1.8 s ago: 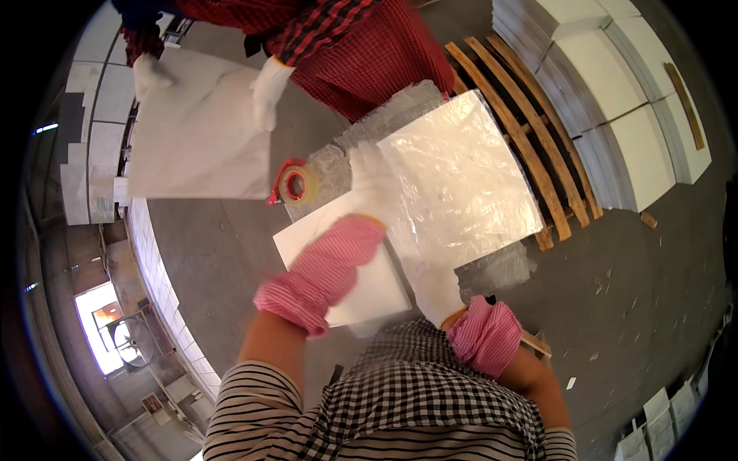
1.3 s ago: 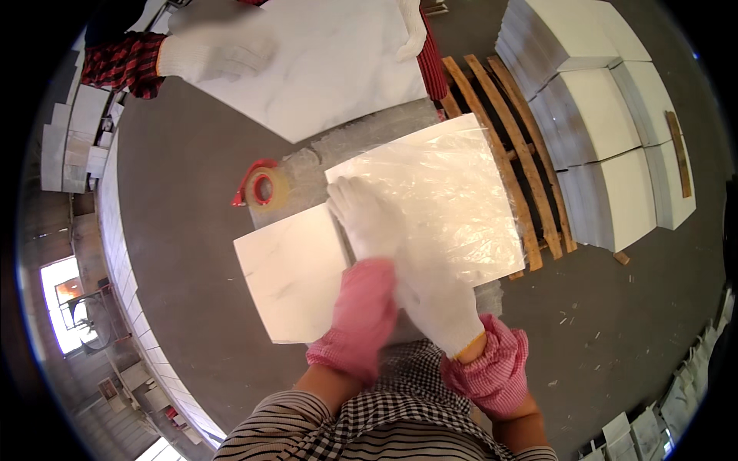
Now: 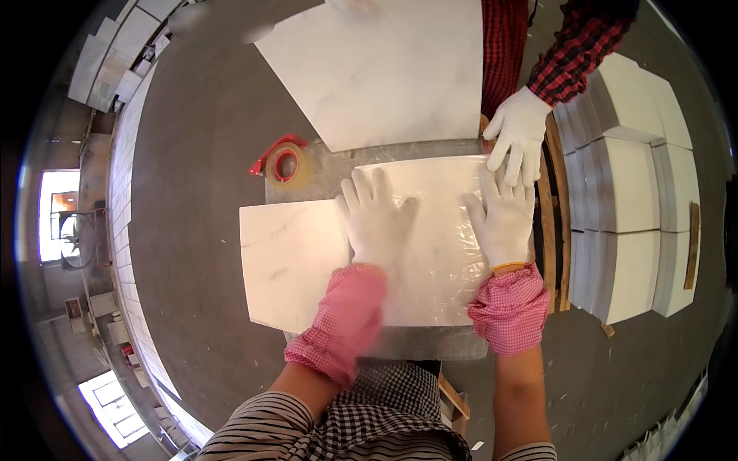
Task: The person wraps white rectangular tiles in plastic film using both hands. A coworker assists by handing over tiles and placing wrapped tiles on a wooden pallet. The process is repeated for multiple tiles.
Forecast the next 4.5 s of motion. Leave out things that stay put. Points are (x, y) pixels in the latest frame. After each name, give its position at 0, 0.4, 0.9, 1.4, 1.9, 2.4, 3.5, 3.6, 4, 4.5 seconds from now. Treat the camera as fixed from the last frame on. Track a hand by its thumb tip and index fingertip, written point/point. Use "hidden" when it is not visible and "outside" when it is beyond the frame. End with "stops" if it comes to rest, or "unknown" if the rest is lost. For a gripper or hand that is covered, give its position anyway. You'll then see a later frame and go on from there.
clear plastic film sheet: (436, 240) (442, 246) (465, 278) hidden hidden hidden hidden hidden hidden hidden
left hand: (409, 201)/(379, 174) (407, 202)/(378, 171) (403, 225)/(396, 189) (372, 253)/(370, 214) (375, 374)/(358, 357) (355, 458)/(350, 442) outside outside outside outside
right hand: (474, 196)/(488, 163) (495, 258)/(517, 228) (515, 286)/(536, 267) (531, 316)/(537, 305) outside outside outside outside outside outside

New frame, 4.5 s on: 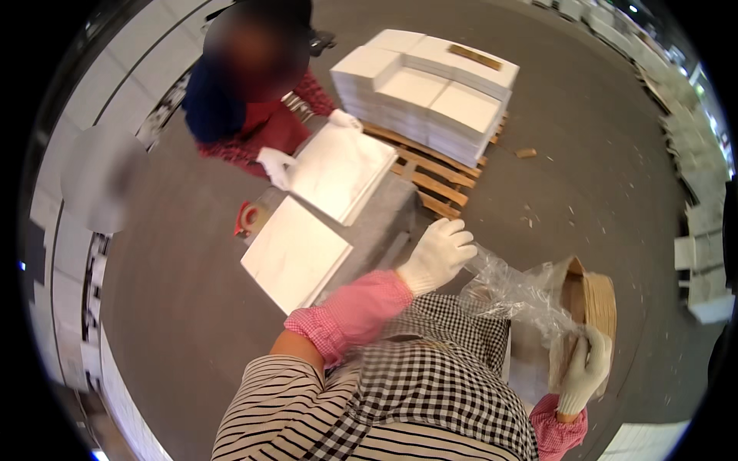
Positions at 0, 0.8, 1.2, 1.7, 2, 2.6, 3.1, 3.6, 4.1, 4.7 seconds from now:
clear plastic film sheet: (517, 294) (441, 207) (392, 170) (346, 161) (335, 176) (342, 165) (337, 174) (334, 176) (338, 176) (346, 165)
clear plastic film sheet: hidden hidden hidden hidden (448, 142) (398, 114) (389, 117) (344, 144) stops
left hand: (465, 256)/(465, 253) (378, 241)/(372, 243) (334, 208)/(329, 216) (280, 147)/(271, 153) (292, 153)/(276, 163) (318, 149)/(314, 148) (360, 201)/(342, 187) (343, 202)/(331, 194) (319, 204)/(317, 199) (309, 205)/(298, 206)
right hand: (586, 334)/(588, 322) (515, 202)/(511, 192) (484, 146)/(486, 153) (417, 164)/(415, 164) (419, 210)/(419, 211) (388, 165)/(391, 161) (378, 161)/(384, 155) (353, 213)/(350, 197) (335, 226)/(330, 203) (332, 219)/(328, 215)

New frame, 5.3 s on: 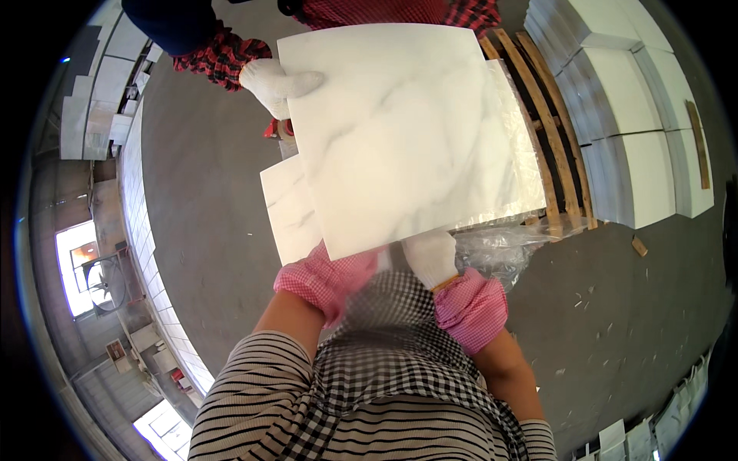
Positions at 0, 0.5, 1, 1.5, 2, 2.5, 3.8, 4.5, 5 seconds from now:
clear plastic film sheet: (505, 248) (575, 262) (585, 280) (569, 350) outside outside outside outside outside
left hand: (386, 198)/(372, 175) (414, 178)/(407, 150) (382, 196)/(373, 167) (389, 251)/(377, 248) (514, 377)/(578, 318) (522, 395)/(591, 343) (550, 444)/(529, 433) (547, 442)/(556, 422) (572, 396)/(570, 380)
right hand: (412, 234)/(414, 234) (539, 234)/(534, 228) (542, 208)/(532, 207) (579, 267)/(577, 254) (646, 361)/(644, 332) (648, 416)/(655, 403) outside/(570, 454) outside outside/(568, 454)

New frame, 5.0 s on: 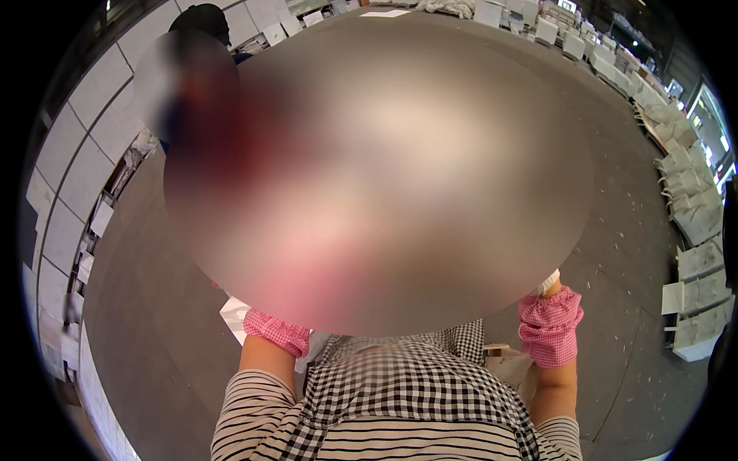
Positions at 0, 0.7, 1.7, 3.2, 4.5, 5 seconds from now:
clear plastic film sheet: (437, 242) (450, 213) (435, 255) (356, 172) (318, 206) (317, 209)
left hand: (402, 211)/(394, 211) (389, 223)/(390, 223) (379, 230)/(379, 235) (313, 196)/(316, 193) (299, 232)/(276, 224) (303, 237)/(275, 222)
right hand: (495, 247)/(490, 243) (506, 245)/(499, 244) (483, 283)/(485, 270) (385, 221)/(388, 206) (328, 260)/(328, 253) (309, 257)/(304, 252)

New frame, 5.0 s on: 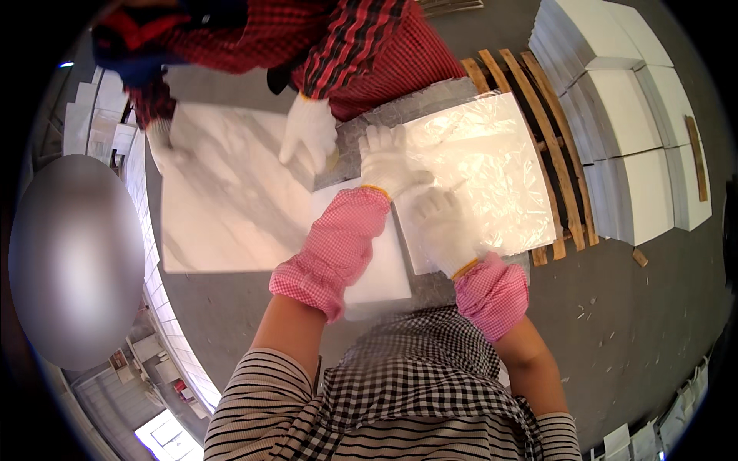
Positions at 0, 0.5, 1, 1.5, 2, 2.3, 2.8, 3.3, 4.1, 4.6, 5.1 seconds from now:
clear plastic film sheet: (475, 184) (470, 178) (466, 174) (460, 176) (459, 180) (476, 181) (475, 212) (475, 212) hidden hidden hidden
left hand: (426, 176)/(395, 125) (441, 189)/(439, 168) (452, 167)/(436, 138) (453, 166)/(432, 137) (448, 160)/(426, 131) (444, 157)/(424, 133) (447, 162)/(425, 131) (421, 208)/(402, 177) (398, 265)/(375, 223) (433, 360)/(420, 341) (422, 405)/(421, 392)
right hand: (419, 226)/(416, 210) (403, 244)/(397, 227) (508, 182)/(524, 158) (500, 113)/(503, 114) (519, 114)/(526, 109) (416, 195)/(413, 182) (494, 220)/(521, 194) (505, 221)/(535, 196) (536, 297)/(564, 284) (453, 453)/(476, 446) outside/(469, 460)

